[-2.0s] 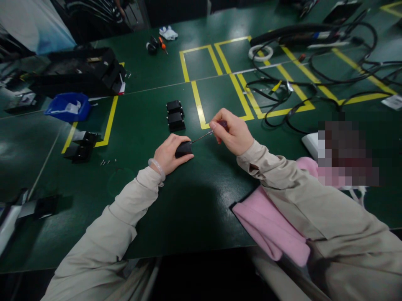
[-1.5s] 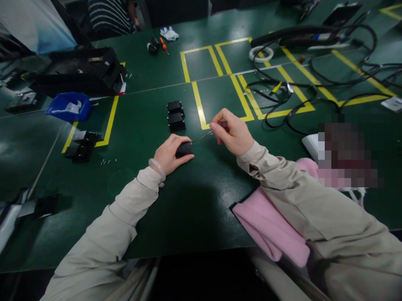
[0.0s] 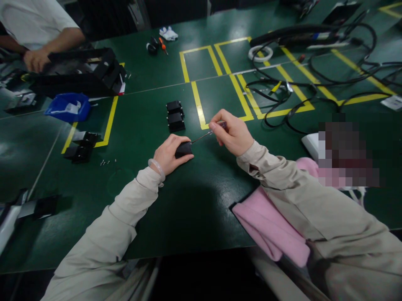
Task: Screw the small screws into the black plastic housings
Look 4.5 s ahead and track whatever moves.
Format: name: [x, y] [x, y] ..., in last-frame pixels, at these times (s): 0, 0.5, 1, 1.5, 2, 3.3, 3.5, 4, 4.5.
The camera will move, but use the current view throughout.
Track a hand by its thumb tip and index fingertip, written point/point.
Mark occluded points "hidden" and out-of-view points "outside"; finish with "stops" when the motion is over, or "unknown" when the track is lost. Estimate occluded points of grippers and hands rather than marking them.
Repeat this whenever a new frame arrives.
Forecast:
right hand: [208, 124]/[213, 127] [209, 123]/[212, 126] [208, 124]/[211, 125] [208, 125]/[210, 122] [209, 123]/[210, 123] [210, 123]/[207, 118] [210, 123]/[208, 122] stops

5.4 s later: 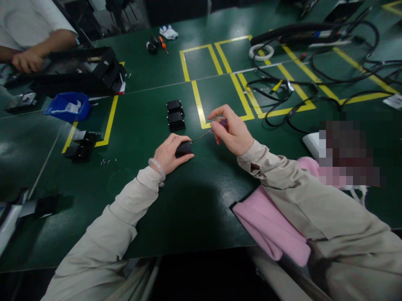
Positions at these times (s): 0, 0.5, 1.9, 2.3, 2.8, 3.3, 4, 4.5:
right hand: [208, 123]/[210, 122] [209, 123]/[210, 124] [210, 123]/[210, 123] [210, 123]/[211, 123] [210, 124]/[213, 125] [210, 123]/[215, 125] [213, 120]/[216, 118] [216, 115]/[217, 117]

